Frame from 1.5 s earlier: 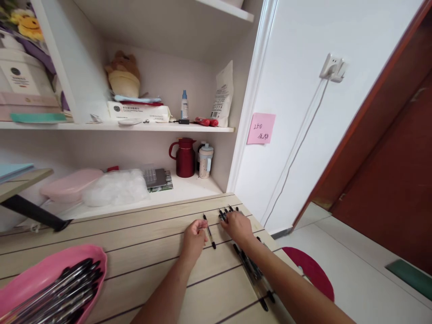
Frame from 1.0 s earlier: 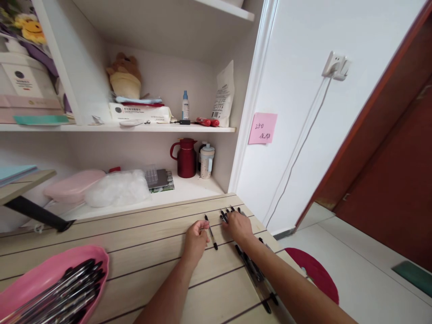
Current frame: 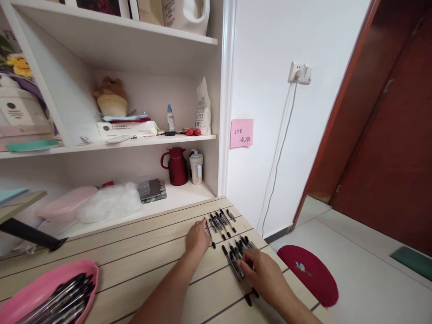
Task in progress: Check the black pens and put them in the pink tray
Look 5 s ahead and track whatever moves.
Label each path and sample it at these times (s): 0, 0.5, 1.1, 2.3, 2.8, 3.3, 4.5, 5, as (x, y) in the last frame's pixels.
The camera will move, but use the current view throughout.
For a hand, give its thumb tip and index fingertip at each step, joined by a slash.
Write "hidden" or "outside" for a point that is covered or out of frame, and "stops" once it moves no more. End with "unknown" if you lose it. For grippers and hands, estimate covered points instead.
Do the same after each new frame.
black pen with clear barrel: hidden hidden hidden hidden hidden hidden (178, 314) outside
left hand: (205, 235)/(207, 221) (213, 241)/(211, 225) (218, 245)/(216, 228) outside/(165, 315) outside/(20, 320) (37, 315)/(38, 305) outside/(184, 299) outside/(181, 301)

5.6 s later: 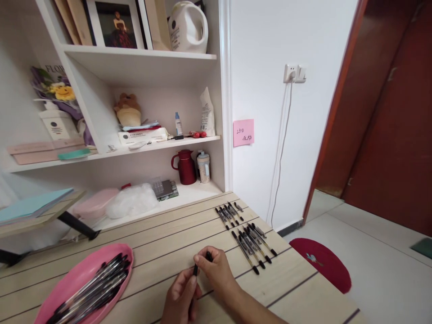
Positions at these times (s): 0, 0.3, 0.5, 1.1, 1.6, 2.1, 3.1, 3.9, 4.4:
black pen with clear barrel: (193, 286) (195, 287) (194, 286) (191, 295) (191, 297) (193, 249) (209, 228) (201, 234) (200, 233)
black pen cap: (209, 257) (209, 255) (209, 254) (214, 249) (218, 245) (220, 248) (230, 234) (216, 215) (215, 212)
left hand: (197, 277)/(199, 273) (200, 278)/(202, 272) (198, 276)/(201, 272) (196, 277)/(199, 275) (197, 278)/(200, 275) (201, 241)/(199, 238) (209, 216)/(208, 218) (210, 220)/(210, 224) (208, 220)/(206, 222)
right hand: (194, 256)/(199, 264) (195, 256)/(200, 263) (198, 253)/(199, 260) (199, 251)/(196, 258) (208, 243)/(204, 242) (208, 244)/(210, 247) (218, 236)/(219, 236) (209, 223)/(212, 221) (213, 217)/(214, 218)

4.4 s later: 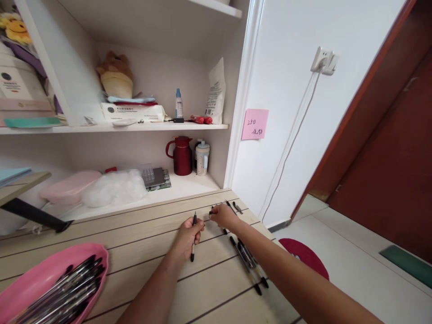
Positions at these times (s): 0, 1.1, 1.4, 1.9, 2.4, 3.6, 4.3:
right hand: (210, 218)/(211, 220) (215, 220)/(218, 218) (216, 220)/(219, 218) (215, 219)/(216, 221) (209, 224)/(210, 228) (222, 226)/(222, 227) (216, 219)/(220, 219)

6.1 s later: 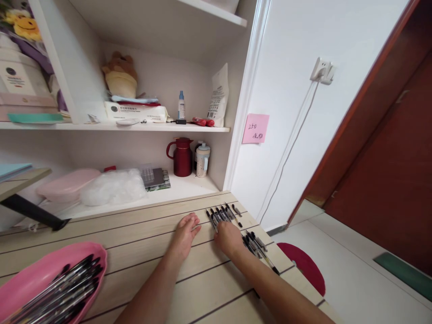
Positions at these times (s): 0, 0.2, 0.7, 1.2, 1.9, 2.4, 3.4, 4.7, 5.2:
black pen with clear barrel: hidden hidden hidden hidden hidden hidden hidden (187, 322) outside
black pen cap: hidden hidden hidden hidden hidden hidden hidden (195, 269) (198, 277)
left hand: (195, 218)/(194, 215) (196, 219)/(195, 216) (196, 219)/(195, 217) (196, 219)/(195, 217) (198, 210)/(202, 210) (191, 250)/(197, 239) unknown
right hand: (219, 234)/(220, 233) (220, 233)/(219, 231) (220, 233)/(219, 229) (215, 252)/(216, 252) outside/(198, 320) (205, 312)/(198, 303) outside (194, 268)/(194, 278) (199, 264)/(190, 270)

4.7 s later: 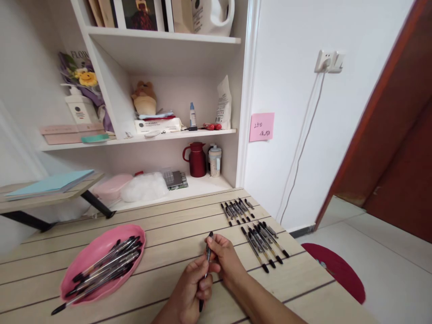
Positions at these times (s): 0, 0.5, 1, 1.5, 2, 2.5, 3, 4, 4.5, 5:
black pen with clear barrel: (205, 274) (208, 279) (208, 278) (207, 276) (207, 278) (204, 243) (205, 244) stops
black pen cap: (210, 240) (212, 246) (211, 245) (211, 241) (215, 234) (223, 205) (219, 205) hidden hidden hidden
left hand: (212, 263)/(213, 260) (213, 267)/(215, 264) (216, 265)/(215, 267) (211, 267)/(213, 261) (211, 267)/(215, 259) (206, 231)/(207, 224) (206, 233)/(208, 226) (207, 233)/(209, 227) (208, 233)/(210, 228) (211, 234)/(211, 233)
right hand: (209, 238)/(210, 248) (212, 236)/(207, 243) (208, 239)/(205, 242) (214, 233)/(208, 233) (217, 228)/(214, 230) (222, 211)/(223, 214) (223, 208)/(221, 204) (230, 220)/(232, 218) (232, 220)/(234, 219) (205, 214)/(211, 222)

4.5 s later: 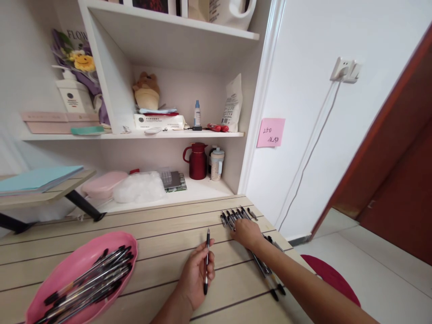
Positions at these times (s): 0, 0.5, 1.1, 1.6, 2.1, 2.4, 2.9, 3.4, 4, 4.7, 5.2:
black pen with clear barrel: (207, 262) (209, 264) (209, 264) (209, 264) (209, 263) (208, 264) (209, 264) (210, 263) (210, 264) (209, 264) (218, 256)
left hand: (210, 249)/(212, 242) (215, 252)/(214, 248) (214, 251)/(214, 249) (214, 251)/(214, 249) (214, 251)/(214, 250) (213, 250)/(214, 250) (216, 251)/(215, 249) (216, 253)/(216, 245) (216, 252)/(216, 244) (215, 252)/(216, 245) (221, 241)/(220, 239)
right hand: (235, 232)/(237, 232) (208, 226)/(214, 236) (212, 226)/(213, 236) (211, 228)/(212, 237) (213, 227)/(214, 237) (211, 229)/(212, 237) (212, 227)/(213, 237) (225, 218)/(226, 219) (230, 230)/(231, 233) (231, 232)/(232, 233) (243, 286)/(242, 288)

